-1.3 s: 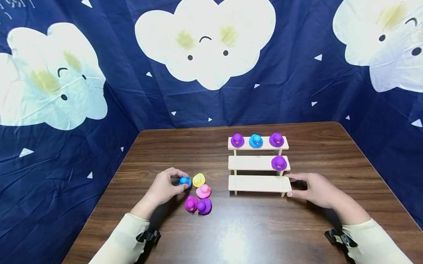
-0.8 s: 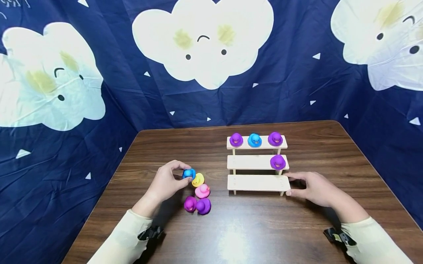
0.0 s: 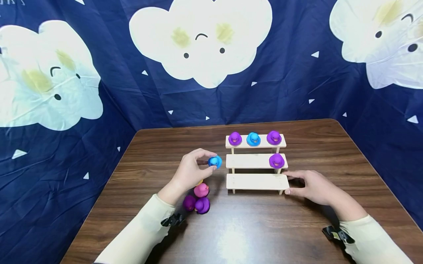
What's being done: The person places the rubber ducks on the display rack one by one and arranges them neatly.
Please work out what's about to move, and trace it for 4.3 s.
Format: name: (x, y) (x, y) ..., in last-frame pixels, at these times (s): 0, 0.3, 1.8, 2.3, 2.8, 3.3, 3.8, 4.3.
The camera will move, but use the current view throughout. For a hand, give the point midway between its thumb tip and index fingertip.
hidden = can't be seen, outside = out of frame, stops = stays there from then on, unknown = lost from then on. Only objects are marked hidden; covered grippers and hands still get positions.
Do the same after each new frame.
blue rubber duck: (215, 162) (225, 162) (255, 161) stops
left hand: (211, 163) (220, 162) (253, 160) (253, 160) (245, 162) (224, 165) (204, 169) (193, 177)

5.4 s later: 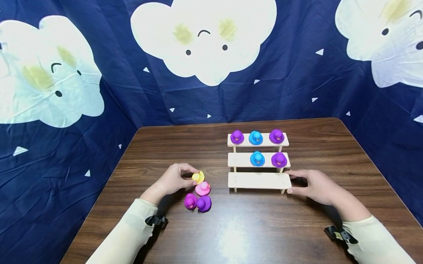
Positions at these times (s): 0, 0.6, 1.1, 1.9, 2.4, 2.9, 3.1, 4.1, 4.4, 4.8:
yellow rubber duck: (198, 177) (199, 176) (200, 170) (222, 158) (233, 157) (237, 158) stops
left hand: (192, 180) (192, 177) (195, 170) (216, 158) (229, 156) (234, 157) (234, 158) (223, 160) (211, 168) (201, 183)

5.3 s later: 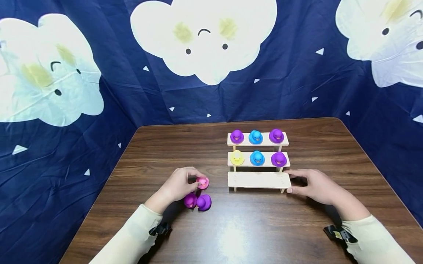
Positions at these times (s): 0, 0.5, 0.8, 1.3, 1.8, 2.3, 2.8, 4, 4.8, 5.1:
pink rubber duck: (202, 183) (203, 183) (203, 182) (203, 179) (210, 179) (225, 179) (246, 183) (279, 181) stops
left hand: (197, 182) (199, 184) (199, 183) (199, 180) (206, 178) (221, 180) (243, 184) (279, 183) stops

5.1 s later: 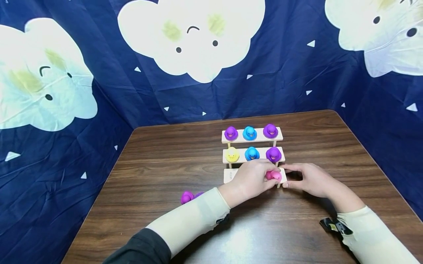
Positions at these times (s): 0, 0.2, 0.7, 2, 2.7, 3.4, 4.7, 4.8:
magenta rubber duck: (187, 197) (187, 197) (187, 197) (187, 197) (185, 200) (187, 200) (192, 187) (194, 185)
left hand: (273, 178) (273, 176) (262, 180) (195, 182) (185, 201) (185, 203) (190, 189) (193, 187)

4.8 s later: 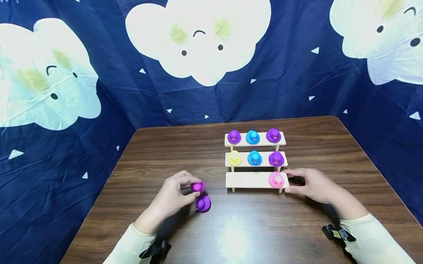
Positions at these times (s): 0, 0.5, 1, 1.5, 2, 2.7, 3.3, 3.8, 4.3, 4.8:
magenta rubber duck: (198, 187) (217, 183) (235, 179) (245, 179) (253, 179) stops
left hand: (195, 190) (214, 184) (232, 182) (242, 181) (250, 182) (252, 182) (252, 182) (250, 182) (241, 182) (225, 185)

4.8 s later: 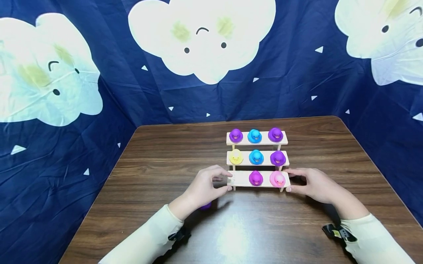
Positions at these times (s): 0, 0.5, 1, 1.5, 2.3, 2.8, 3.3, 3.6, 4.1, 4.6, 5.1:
purple rubber duck: (206, 206) (206, 206) (204, 202) (204, 203) (204, 203) (205, 201) (209, 195) (214, 188) (223, 180) (232, 177) (236, 178)
left hand: (226, 183) (209, 192) (202, 200) (199, 206) (199, 207) (201, 204) (205, 197) (210, 191) (219, 182) (228, 178) (233, 179)

